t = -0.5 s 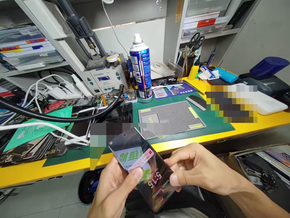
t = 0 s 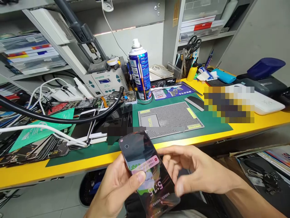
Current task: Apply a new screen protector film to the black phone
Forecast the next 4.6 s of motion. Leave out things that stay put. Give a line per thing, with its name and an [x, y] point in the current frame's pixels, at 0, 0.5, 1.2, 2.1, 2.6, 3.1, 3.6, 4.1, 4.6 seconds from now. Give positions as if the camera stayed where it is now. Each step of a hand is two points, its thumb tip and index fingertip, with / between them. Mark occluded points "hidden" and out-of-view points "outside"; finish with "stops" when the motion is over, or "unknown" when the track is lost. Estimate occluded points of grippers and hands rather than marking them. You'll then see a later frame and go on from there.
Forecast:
black smartphone: [147, 173] [151, 178] [158, 192] [158, 194] [159, 204] [159, 208] [157, 213] [155, 213] [151, 198]
left hand: [144, 168]/[146, 149] [148, 177]/[151, 153] unknown
right hand: [173, 196]/[155, 161] [167, 181]/[164, 181] [165, 169]/[156, 150] [163, 152]/[164, 160] [157, 167]/[158, 172] [158, 154]/[167, 174] [157, 153]/[158, 174] [160, 151]/[157, 170] [163, 160]/[159, 163]

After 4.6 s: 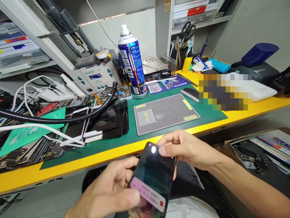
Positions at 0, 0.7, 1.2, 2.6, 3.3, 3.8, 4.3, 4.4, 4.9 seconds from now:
black smartphone: [149, 191] [134, 136] [138, 138] [140, 150] [143, 160] [137, 152] [138, 148] [137, 149] [139, 155]
left hand: [133, 194]/[151, 163] [117, 143]/[139, 116] [116, 133]/[151, 122] [129, 139]/[149, 138] [129, 148]/[159, 143] [122, 142]/[151, 138] [122, 141]/[145, 131] [121, 142]/[143, 131] [120, 150]/[151, 143]
right hand: [160, 153]/[156, 156] [162, 147]/[150, 143] [149, 163]/[158, 114] [125, 150]/[123, 117] [115, 127]/[127, 122] [145, 127]/[138, 96] [156, 191]/[143, 97] [155, 188]/[141, 99] [147, 149]/[136, 109]

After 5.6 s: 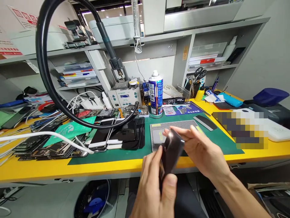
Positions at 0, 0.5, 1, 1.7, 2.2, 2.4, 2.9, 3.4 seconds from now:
black smartphone: [170, 159] [166, 165] [163, 160] [160, 152] [160, 153] [159, 155] [161, 159] [157, 160]
left hand: [168, 174]/[161, 150] [150, 154]/[179, 162] [149, 151]/[172, 148] [147, 143]/[166, 138] [148, 143]/[166, 142] [148, 145]/[165, 144] [151, 150]/[170, 152] [144, 150]/[165, 146]
right hand: [191, 124]/[173, 128] [193, 134]/[180, 129] [175, 129]/[172, 131] [164, 120]/[171, 130] [159, 118]/[172, 131] [158, 127]/[169, 131] [151, 122]/[156, 132] [163, 118]/[164, 132]

